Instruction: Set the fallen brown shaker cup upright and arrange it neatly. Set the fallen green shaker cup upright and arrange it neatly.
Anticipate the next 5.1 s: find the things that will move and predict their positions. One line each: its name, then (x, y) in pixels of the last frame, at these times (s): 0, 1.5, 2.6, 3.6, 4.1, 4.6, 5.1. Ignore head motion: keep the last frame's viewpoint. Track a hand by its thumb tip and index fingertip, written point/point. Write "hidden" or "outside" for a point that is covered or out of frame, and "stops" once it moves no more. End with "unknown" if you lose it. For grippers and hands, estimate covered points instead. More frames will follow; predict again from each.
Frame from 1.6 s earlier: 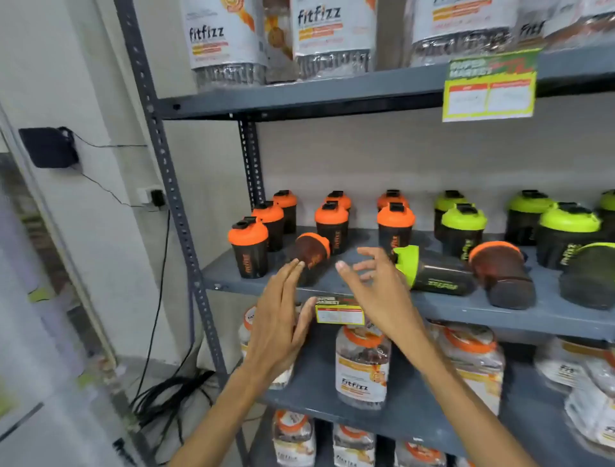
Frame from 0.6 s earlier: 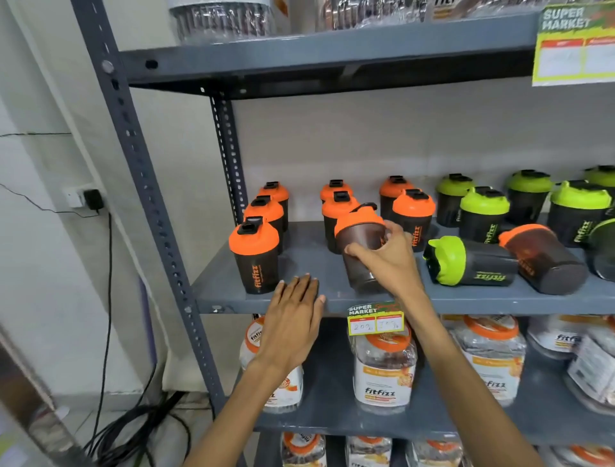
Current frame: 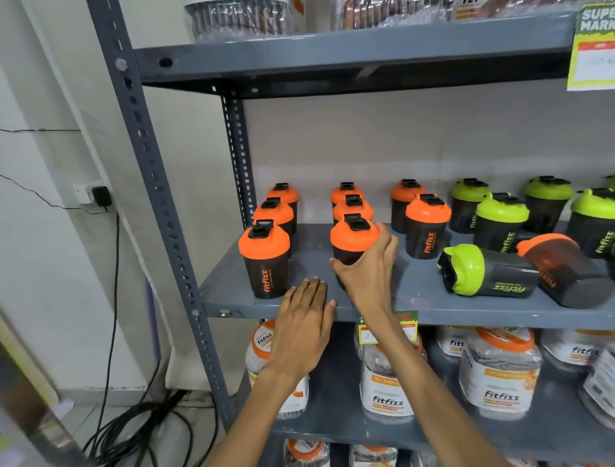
green-lidded black shaker cup: (488, 272) (488, 252) (507, 253) stops
orange-lidded brown shaker cup: (565, 271) (565, 271) (566, 271) (471, 266) (428, 254) stops
green-lidded black shaker cup: outside outside outside outside outside outside (608, 264)
left hand: (328, 301)/(322, 284) (447, 301)/(429, 281) (451, 305)/(429, 287) (419, 312)/(399, 287) (418, 316)/(400, 287) (513, 337)/(480, 310) outside/(595, 297)
right hand: (331, 262)/(374, 224) (488, 272)/(476, 226) (544, 243)/(568, 245) (467, 268)/(470, 223) (426, 270)/(434, 231) (599, 301)/(600, 298) outside

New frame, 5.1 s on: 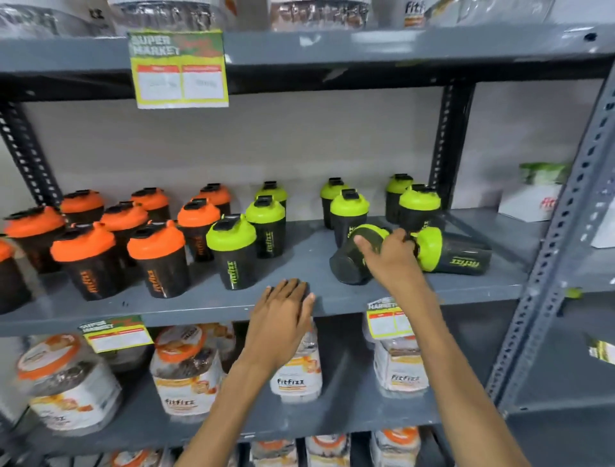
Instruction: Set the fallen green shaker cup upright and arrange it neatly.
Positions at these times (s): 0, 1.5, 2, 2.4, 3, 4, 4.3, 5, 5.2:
green-lidded black shaker cup: (357, 255) (349, 245) (351, 244) (351, 244) (351, 244) (350, 236) (370, 239) stops
green-lidded black shaker cup: (450, 252) (450, 252) (429, 248) (426, 233) (435, 238) (432, 234) (439, 236) stops
left hand: (310, 297)/(306, 287) (317, 288)/(311, 275) (336, 289)/(326, 274) (340, 290)/(328, 275) (339, 289)/(327, 274) (373, 254)/(326, 244) (393, 255)/(348, 241) stops
right hand: (357, 237)/(399, 235) (358, 265)/(380, 222) (444, 271)/(429, 219) (426, 251)/(445, 204) (429, 255)/(475, 218) (421, 259)/(468, 240) (431, 261)/(473, 239) (426, 259)/(468, 235) (426, 259)/(469, 236)

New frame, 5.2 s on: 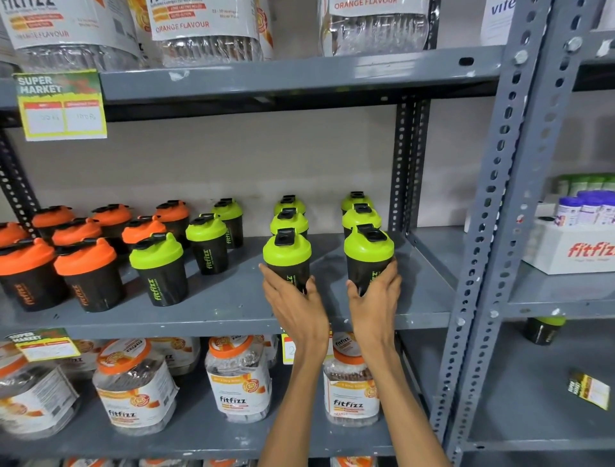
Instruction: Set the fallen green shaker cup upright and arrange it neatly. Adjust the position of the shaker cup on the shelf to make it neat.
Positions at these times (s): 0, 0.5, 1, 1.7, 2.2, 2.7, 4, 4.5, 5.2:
green-lidded black shaker cup: (160, 270) (160, 270) (160, 270) (160, 270) (159, 263) (178, 266) (180, 274) stops
orange-lidded brown shaker cup: (90, 275) (90, 275) (90, 275) (90, 275) (89, 268) (105, 266) (106, 279) stops
left hand: (312, 276)/(261, 264) (314, 277)/(260, 264) (271, 309)/(239, 291) (97, 291)/(47, 287) (102, 287)/(55, 273) (119, 285)/(78, 267) (98, 304)/(57, 288) outside outside
right hand: (349, 282)/(394, 259) (347, 284)/(397, 258) (368, 309)/(379, 296) (136, 293)/(185, 267) (134, 282)/(180, 267) (154, 287)/(196, 265) (142, 298)/(186, 279) outside/(4, 304) (5, 296)/(49, 270)

